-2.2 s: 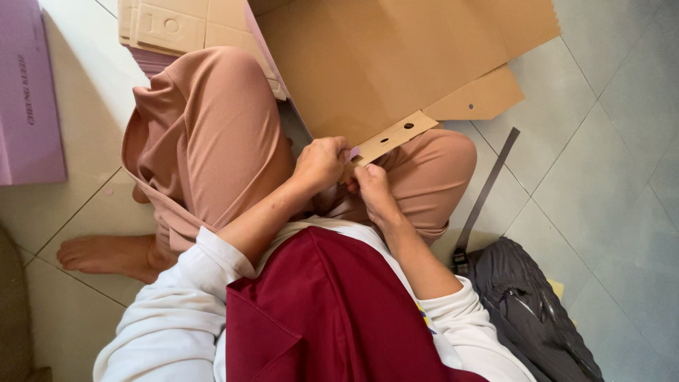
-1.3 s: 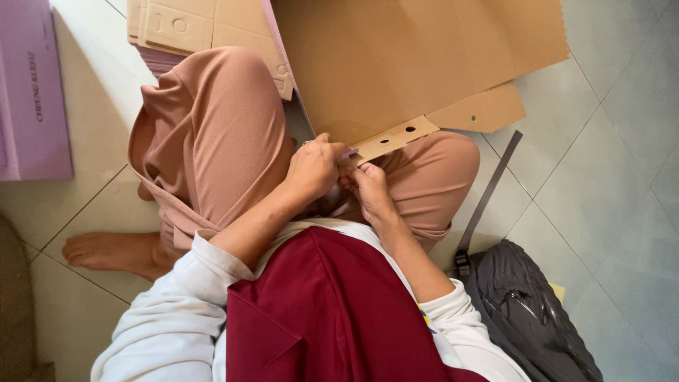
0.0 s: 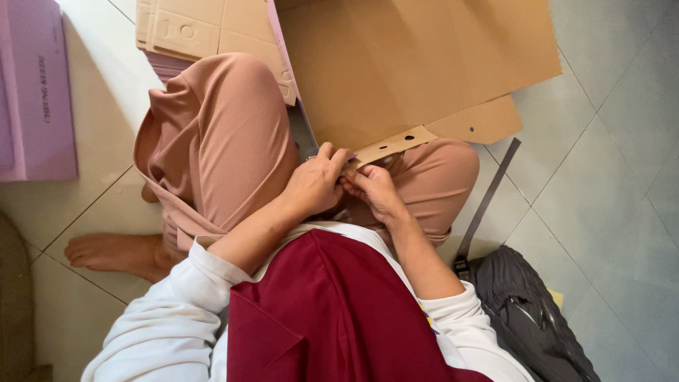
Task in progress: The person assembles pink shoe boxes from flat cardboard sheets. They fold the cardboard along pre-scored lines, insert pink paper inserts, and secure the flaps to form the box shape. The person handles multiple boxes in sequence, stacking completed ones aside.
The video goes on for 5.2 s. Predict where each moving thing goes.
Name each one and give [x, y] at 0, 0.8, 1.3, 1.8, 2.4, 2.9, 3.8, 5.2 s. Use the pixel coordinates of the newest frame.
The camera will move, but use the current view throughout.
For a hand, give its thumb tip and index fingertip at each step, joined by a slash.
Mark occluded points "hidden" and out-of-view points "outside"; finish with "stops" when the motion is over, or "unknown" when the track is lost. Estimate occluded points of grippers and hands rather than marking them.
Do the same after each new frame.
pink and brown cardboard shoe box: [398, 66] [390, 64] [389, 63] [393, 64] [391, 52] [393, 51] [389, 51] [429, 61]
left hand: [342, 183]/[349, 155] [340, 177]/[343, 174] [335, 170]/[336, 168] [335, 168]/[341, 156] [325, 158]/[327, 154] [321, 161]/[326, 155] [330, 148]/[327, 148] [346, 187]/[344, 188]
right hand: [348, 169]/[344, 173] [357, 170]/[352, 168] [347, 159]/[349, 156] [346, 156]/[348, 154] [349, 161]/[343, 151] [342, 156]/[340, 152] [363, 152]/[369, 115] [412, 161]/[423, 149]

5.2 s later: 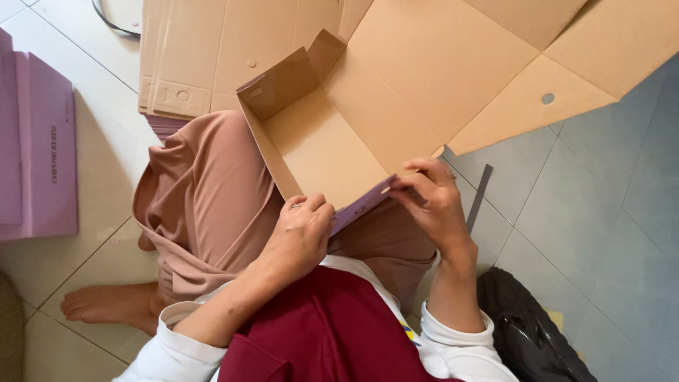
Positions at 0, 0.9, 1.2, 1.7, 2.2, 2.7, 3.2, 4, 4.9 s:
pink and brown cardboard shoe box: [393, 106] [386, 137] [396, 131] [406, 102] [354, 131] [357, 126] [358, 127] [426, 112] [407, 135]
left hand: [330, 221]/[329, 222] [328, 234]/[329, 234] [328, 237]/[330, 236] [330, 233]/[334, 232] [332, 231]/[337, 227] [333, 233]/[339, 229] [335, 231]/[338, 230] [257, 147]/[212, 104] [268, 209]/[266, 164]
right hand: [389, 192]/[397, 181] [440, 186]/[420, 180] [423, 187]/[410, 175] [407, 199]/[419, 172] [375, 209]/[382, 201] [376, 210]/[381, 204] [375, 207]/[382, 197] [456, 204]/[442, 175] [466, 214]/[453, 181]

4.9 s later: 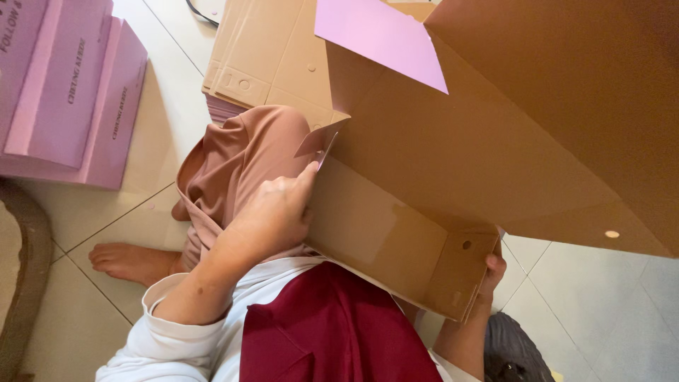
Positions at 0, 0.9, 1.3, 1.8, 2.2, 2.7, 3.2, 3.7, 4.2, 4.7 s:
pink and brown cardboard shoe box: [451, 164] [449, 164] [450, 162] [480, 107] [427, 99] [413, 109] [414, 108] [415, 94] [395, 100] [394, 97]
left hand: [306, 207]/[313, 164] [305, 211]/[315, 167] [293, 207]/[312, 160] [368, 121]/[375, 80] [406, 186]/[412, 163] [385, 181]/[392, 181] [386, 183]/[396, 181] [392, 178]/[390, 158] [402, 168]/[402, 152] [396, 154]/[388, 154]
right hand: [492, 253]/[483, 219] [489, 256]/[483, 220] [484, 255]/[478, 211] [487, 185]/[509, 158] [416, 169]/[416, 160] [419, 175]/[418, 172] [414, 155]/[416, 158] [393, 163]/[426, 146] [399, 168]/[399, 163] [399, 160]/[398, 153]

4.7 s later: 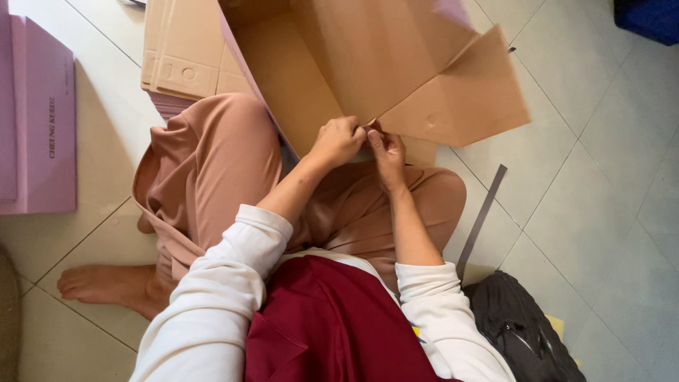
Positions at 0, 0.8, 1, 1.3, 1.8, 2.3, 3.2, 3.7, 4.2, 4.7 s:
pink and brown cardboard shoe box: [355, 64] [369, 71] [361, 69] [359, 71] [353, 75] [353, 74] [350, 77] [344, 83] [346, 88] [356, 83]
left hand: [365, 126]/[359, 127] [371, 133]/[359, 134] [366, 125]/[361, 126] [359, 126]/[353, 126] [358, 125]/[350, 126] [359, 125]/[351, 125] [348, 127]/[352, 126] [351, 129]/[355, 129] [353, 133]/[359, 129] [352, 140]/[359, 138]
right hand: [370, 133]/[369, 124] [366, 135]/[357, 140] [363, 137]/[356, 139] [359, 141]/[349, 143] [359, 150]/[356, 150] [362, 148]/[359, 146] [360, 147]/[360, 147] [361, 148]/[359, 147] [364, 146]/[362, 150] [364, 152]/[362, 151]

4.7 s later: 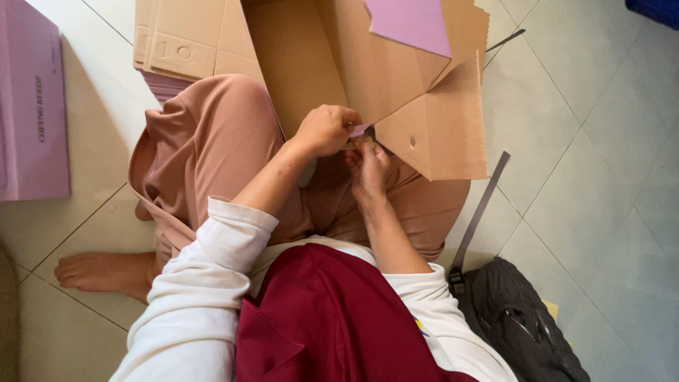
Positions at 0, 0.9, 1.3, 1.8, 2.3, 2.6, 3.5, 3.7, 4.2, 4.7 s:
pink and brown cardboard shoe box: [355, 69] [351, 73] [346, 77] [343, 65] [384, 63] [395, 58] [462, 37] [480, 28] [545, 7] [478, 26]
left hand: [350, 129]/[358, 126] [351, 137]/[359, 126] [351, 144]/[359, 137] [358, 132]/[368, 133] [372, 137]/[374, 135] [380, 134]/[383, 134] [429, 125]/[421, 120] [446, 120]/[436, 112] [486, 112]/[486, 103] [437, 125]/[434, 127]
right hand: [363, 140]/[361, 140] [362, 146]/[362, 142] [357, 146]/[357, 143] [372, 145]/[366, 142] [381, 146]/[375, 152] [390, 145]/[384, 151] [458, 144]/[454, 126] [475, 134]/[471, 123] [531, 120]/[530, 111] [464, 127]/[460, 113]

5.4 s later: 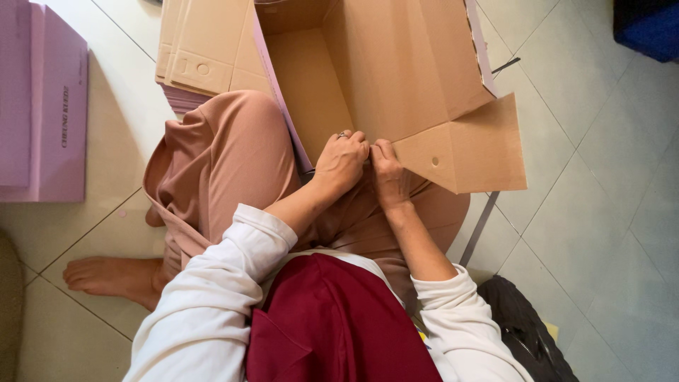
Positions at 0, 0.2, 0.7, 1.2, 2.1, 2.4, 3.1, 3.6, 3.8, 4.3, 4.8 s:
pink and brown cardboard shoe box: [371, 85] [372, 81] [417, 65] [540, 17] outside outside outside hidden hidden hidden hidden
left hand: [359, 153]/[360, 155] [360, 154]/[361, 153] [399, 147]/[400, 144] [453, 127]/[448, 123] [480, 6]/outside [489, 33]/[510, 4] outside unknown
right hand: [375, 154]/[371, 149] [375, 157]/[371, 146] [418, 148]/[412, 138] [519, 139]/[508, 101] [560, 109]/[573, 61] [513, 36]/[521, 5] outside outside outside unknown

